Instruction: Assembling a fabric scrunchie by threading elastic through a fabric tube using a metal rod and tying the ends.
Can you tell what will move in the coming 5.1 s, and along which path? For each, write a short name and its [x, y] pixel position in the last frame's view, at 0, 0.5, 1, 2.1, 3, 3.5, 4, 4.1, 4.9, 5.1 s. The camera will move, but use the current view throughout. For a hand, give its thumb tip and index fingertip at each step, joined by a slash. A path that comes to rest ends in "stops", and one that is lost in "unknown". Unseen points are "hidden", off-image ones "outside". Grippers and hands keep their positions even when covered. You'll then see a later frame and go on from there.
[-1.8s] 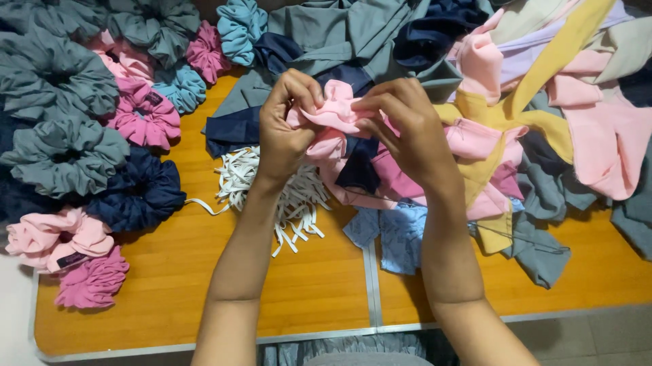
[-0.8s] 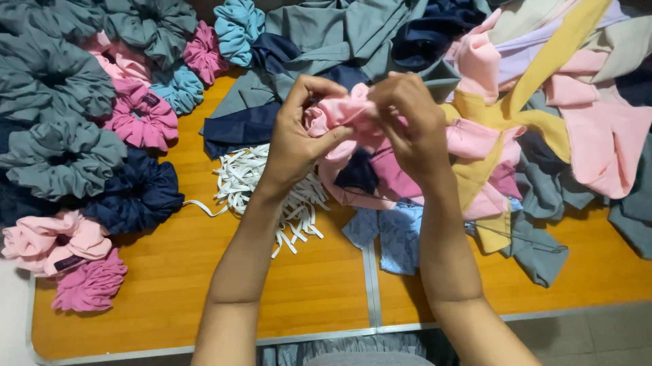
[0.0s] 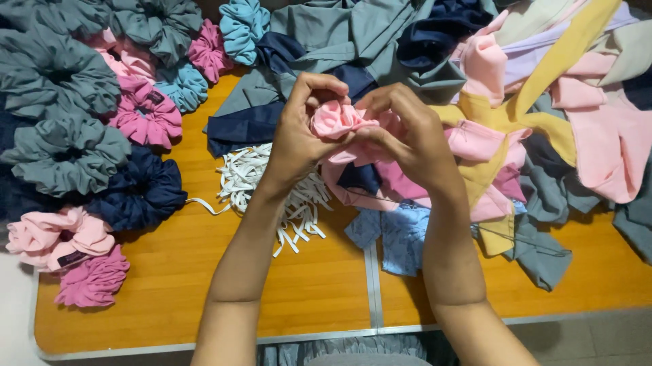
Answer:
light pink fabric scrunchie: [348, 128] [350, 125] [367, 126] [367, 124] [362, 122] [349, 127] [357, 130] [363, 120] [344, 138] [345, 122]
left hand: [364, 133]/[339, 89] [322, 100]/[304, 95] [363, 137]/[344, 109] [369, 122]/[364, 109] [361, 124]/[348, 109] [321, 91]/[321, 78] [369, 131]/[331, 97] [366, 132]/[348, 111] [351, 127]/[339, 115] [346, 122]/[345, 101]
right hand: [355, 128]/[363, 117] [384, 111]/[382, 78] [397, 97]/[396, 98] [398, 88]/[387, 88] [377, 91]/[379, 89] [375, 94]/[375, 92] [376, 94]/[375, 92] [395, 91]/[392, 87] [360, 108]/[354, 101] [374, 97]/[374, 94]

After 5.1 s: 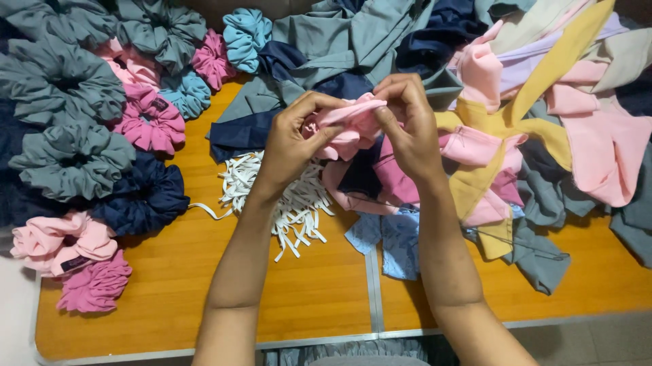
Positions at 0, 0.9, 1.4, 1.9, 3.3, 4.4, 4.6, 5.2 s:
light pink fabric scrunchie: [347, 126] [362, 136] [364, 148] [361, 153] [348, 162] [369, 155] [357, 127] [361, 129]
left hand: [349, 127]/[348, 107] [356, 127]/[344, 116] [353, 123]/[361, 114] [362, 142]/[344, 132] [354, 141]/[314, 95] [356, 146]/[339, 138] [345, 134]/[314, 120] [349, 133]/[342, 112]
right hand: [376, 102]/[376, 99] [384, 97]/[390, 88] [362, 117]/[366, 108] [381, 106]/[380, 105] [363, 132]/[363, 119] [397, 95]/[400, 83] [376, 119]/[386, 114] [360, 133]/[364, 121]

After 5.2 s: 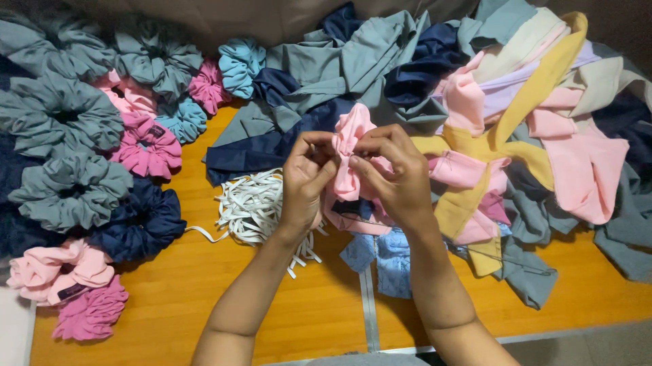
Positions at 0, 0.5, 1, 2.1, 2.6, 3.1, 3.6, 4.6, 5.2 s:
light pink fabric scrunchie: [352, 153] [355, 152] [352, 146] [346, 141] [342, 142] [349, 136] [348, 144] stops
left hand: [340, 156]/[333, 135] [343, 162]/[340, 163] [328, 163]/[336, 167] [329, 140]/[332, 141] [321, 138]/[327, 137] [327, 142]/[330, 136] [324, 147]/[325, 145] [328, 138]/[327, 134] [333, 142]/[338, 139]
right hand: [351, 157]/[354, 146] [354, 156]/[357, 151] [364, 156]/[362, 149] [355, 144]/[350, 140] [355, 142]/[352, 138] [363, 139]/[359, 133] [360, 143]/[359, 143] [357, 134]/[355, 130] [358, 139]/[357, 134]

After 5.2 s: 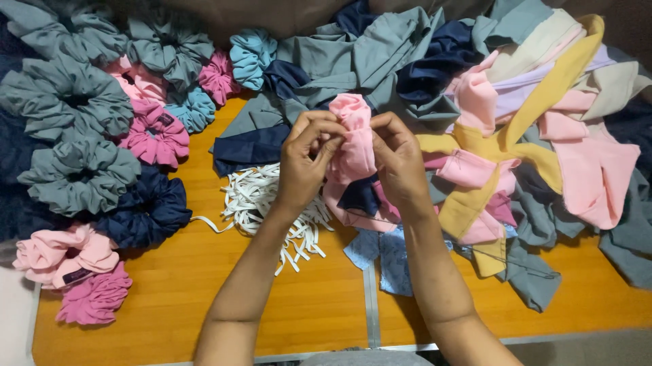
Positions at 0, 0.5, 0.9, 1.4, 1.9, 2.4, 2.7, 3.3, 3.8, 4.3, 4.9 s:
light pink fabric scrunchie: [352, 138] [354, 123] [351, 133] [353, 133] [351, 136] [355, 154] [354, 163] [351, 171] [355, 169] [344, 158] [356, 140]
left hand: [343, 137]/[347, 133] [333, 130]/[334, 131] [332, 131]/[334, 125] [336, 146]/[333, 145] [340, 148]/[338, 145] [339, 138]/[322, 127] [346, 152]/[342, 141] [309, 136]/[313, 128] [347, 143]/[345, 132] [320, 122]/[315, 144] [358, 151]/[352, 129]
right hand: [368, 135]/[367, 130] [356, 142]/[348, 138] [363, 142]/[360, 141] [361, 148]/[364, 149] [353, 147]/[359, 134] [363, 144]/[362, 116] [363, 150]/[368, 128] [363, 155]/[367, 127] [349, 156]/[351, 123] [362, 132]/[386, 99] [357, 139]/[372, 143]

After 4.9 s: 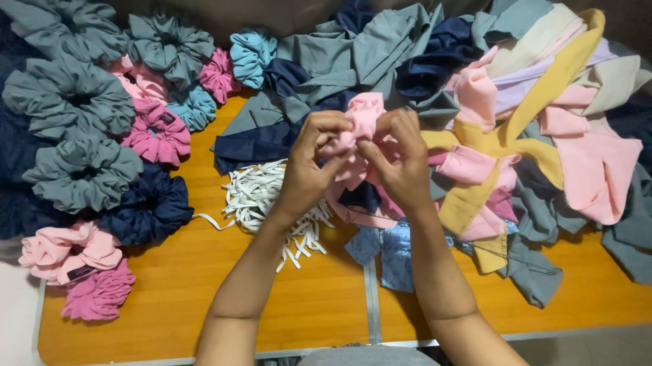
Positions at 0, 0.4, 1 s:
light pink fabric scrunchie: [357, 137] [344, 171] [352, 132]
left hand: [358, 149]/[352, 127] [320, 132]/[320, 108] [323, 133]/[313, 137]
right hand: [358, 137]/[373, 141] [350, 136]/[343, 117] [368, 128]/[389, 81]

